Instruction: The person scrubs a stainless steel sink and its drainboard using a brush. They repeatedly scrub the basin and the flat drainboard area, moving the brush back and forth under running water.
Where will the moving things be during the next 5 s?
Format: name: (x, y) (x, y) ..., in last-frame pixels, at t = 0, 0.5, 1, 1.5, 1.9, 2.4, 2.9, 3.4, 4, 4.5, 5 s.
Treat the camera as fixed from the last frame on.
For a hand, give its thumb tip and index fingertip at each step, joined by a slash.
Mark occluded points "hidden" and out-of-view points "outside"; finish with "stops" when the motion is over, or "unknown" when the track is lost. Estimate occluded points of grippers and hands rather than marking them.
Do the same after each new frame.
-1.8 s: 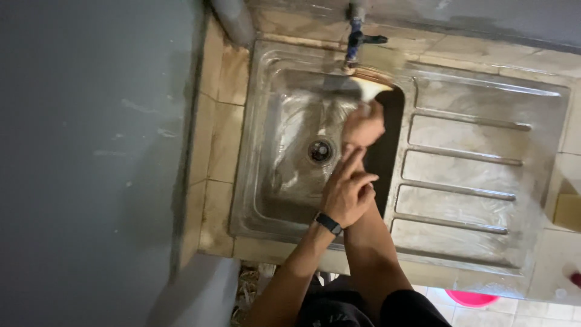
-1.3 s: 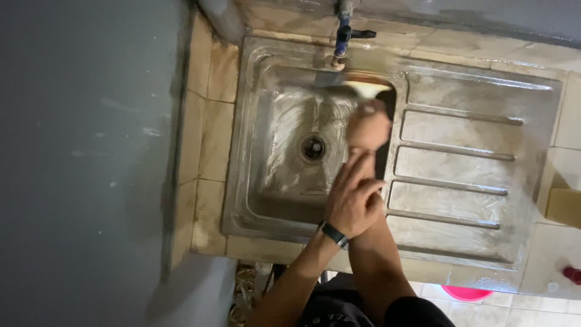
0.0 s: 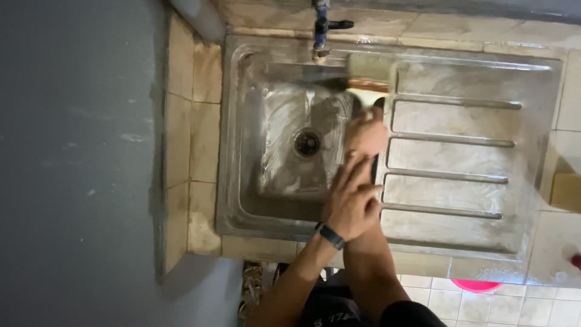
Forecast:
wide paintbrush with white handle: (369, 90) (388, 89) (294, 77) (316, 72) (376, 90) (257, 84) (260, 62) (251, 74) (246, 187) (259, 201) (245, 194)
left hand: (375, 197)/(382, 189) (382, 203)/(389, 193) (325, 181)/(329, 166) (348, 171)/(355, 161) (385, 195)/(390, 186) (321, 171)/(324, 156) (317, 163)/(320, 148) (305, 162)/(306, 151) (334, 254)/(331, 244) (350, 262)/(346, 249) (337, 252)/(330, 231)
right hand: (362, 113)/(365, 110) (385, 113)/(387, 112) (296, 109)/(300, 99) (324, 99)/(330, 99) (377, 110)/(376, 109) (285, 96)/(286, 96) (276, 86)/(277, 81) (265, 90)/(265, 89) (265, 196)/(267, 196) (268, 215)/(273, 202) (264, 200)/(269, 197)

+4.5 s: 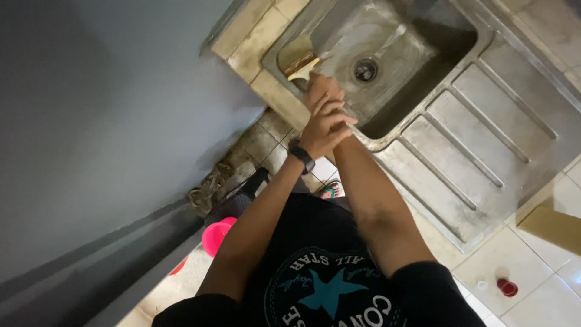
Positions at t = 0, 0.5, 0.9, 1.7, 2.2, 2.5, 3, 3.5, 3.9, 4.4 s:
wide paintbrush with white handle: (302, 67) (297, 55) outside outside outside outside (415, 34) (462, 154) (439, 171) (417, 187)
left hand: (352, 130)/(355, 121) (347, 117)/(350, 104) (368, 40)/(372, 33) (365, 20)/(373, 11) (354, 29)/(351, 34) (345, 48)/(344, 50) (390, 112)/(397, 108) (419, 220)/(425, 217) (422, 268)/(421, 257) (403, 245)/(411, 225)
right hand: (302, 83)/(310, 80) (306, 70)/(311, 73) (354, 9)/(360, 17) outside/(360, 3) (342, 20)/(340, 24) (334, 1)/outside (401, 46)/(395, 58) (458, 165)/(437, 164) (427, 192)/(421, 192) (408, 206)/(411, 201)

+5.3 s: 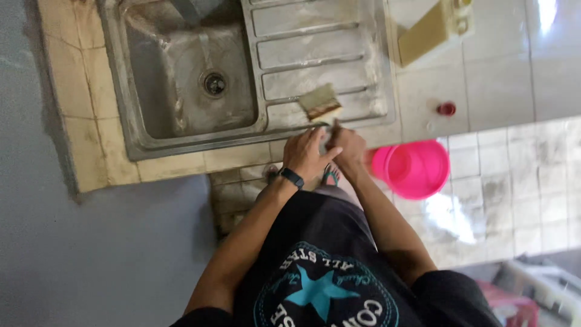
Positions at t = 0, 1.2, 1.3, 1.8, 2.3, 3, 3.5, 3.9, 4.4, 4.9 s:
wide paintbrush with white handle: (324, 113) (290, 110) (303, 95) (350, 109) (363, 102) (351, 50) outside outside (398, 85) (394, 115)
left hand: (340, 149)/(323, 139) (338, 137)/(322, 154) (340, 141)/(322, 155) (379, 148)/(359, 160) (388, 148)/(369, 164) (382, 107)/(365, 107) (404, 37)/(398, 21) (424, 54)/(416, 39) (418, 166)/(413, 144) (417, 191)/(419, 176)
right hand: (334, 140)/(334, 140) (310, 123)/(304, 107) (315, 114)/(314, 100) (363, 125)/(362, 117) (372, 126)/(370, 112) (358, 74)/(358, 59) outside/(378, 6) (395, 13)/(398, 10) (395, 107)/(398, 103) (395, 139)/(399, 129)

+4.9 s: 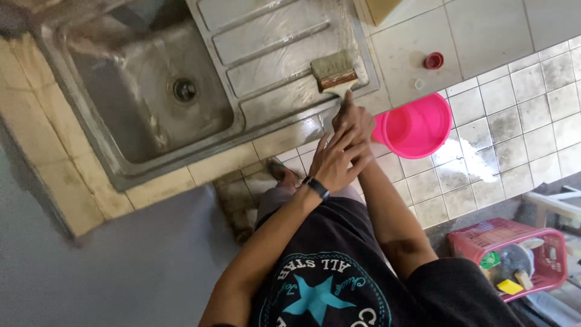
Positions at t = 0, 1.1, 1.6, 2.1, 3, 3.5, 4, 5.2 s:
wide paintbrush with white handle: (338, 83) (239, 130) (200, 138) (135, 169) (123, 88) (98, 89) (88, 77) (60, 73)
left hand: (368, 158)/(368, 142) (300, 144)/(296, 136) (249, 148)/(243, 140) (169, 172)/(166, 165) (135, 89)/(133, 83) (103, 74)/(95, 64) (96, 56)/(86, 47) (74, 60)/(54, 52)
right hand: (344, 107)/(347, 95) (258, 129)/(264, 130) (218, 142)/(224, 142) (153, 165)/(159, 165) (160, 86)/(162, 79) (122, 77)/(129, 71) (111, 73)/(127, 69) (77, 24)/(89, 30)

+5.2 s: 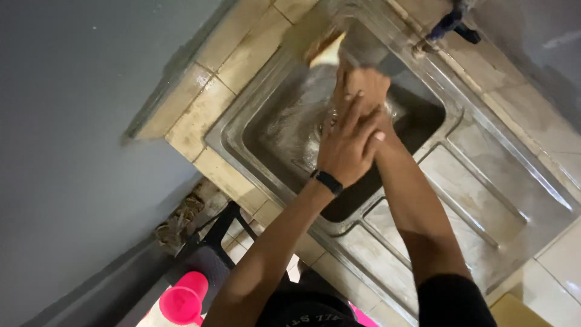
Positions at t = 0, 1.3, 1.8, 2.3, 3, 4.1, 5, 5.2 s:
wide paintbrush with white handle: (326, 50) (349, 33) (396, 97) (321, 29) (327, 18) (323, 20) (275, 87) (317, 53)
left hand: (382, 136)/(383, 113) (356, 127)/(362, 100) (367, 178)/(380, 160) (339, 121)/(341, 91) (346, 112)/(348, 78) (341, 119)/(345, 94) (328, 161)/(330, 145) (321, 170)/(323, 148)
right hand: (385, 62)/(384, 74) (357, 55)/(357, 47) (370, 117)/(376, 105) (332, 52)/(339, 58) (350, 44)/(352, 35) (335, 44)/(337, 35) (291, 102)/(302, 117) (326, 86)/(331, 77)

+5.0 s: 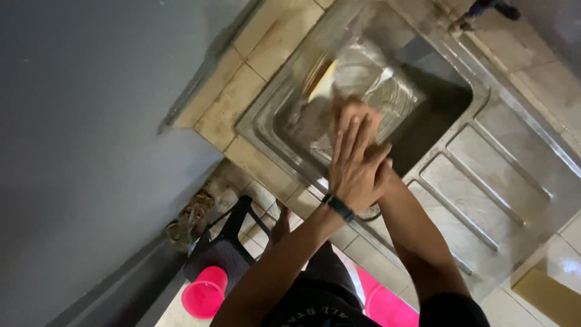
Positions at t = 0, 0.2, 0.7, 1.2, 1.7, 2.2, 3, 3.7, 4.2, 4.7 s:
wide paintbrush with white handle: (320, 80) (362, 42) (323, 74) (336, 69) (327, 79) (306, 101) (312, 127) (324, 127) (302, 108) (271, 109)
left hand: (391, 156)/(391, 139) (380, 165)/(383, 141) (375, 154)/(365, 126) (379, 160)/(368, 133) (379, 172)/(373, 143) (374, 182)/(369, 154) (374, 190)/(366, 160) (396, 211)/(392, 181) (370, 197)/(364, 178) (342, 165)/(332, 142)
right hand: (338, 95)/(348, 110) (371, 77)/(376, 68) (360, 101)/(368, 97) (363, 99)/(370, 94) (356, 123)/(356, 119) (335, 115)/(335, 107) (326, 132)/(339, 136) (351, 145)/(357, 148) (319, 136)/(331, 139) (295, 113)/(306, 123)

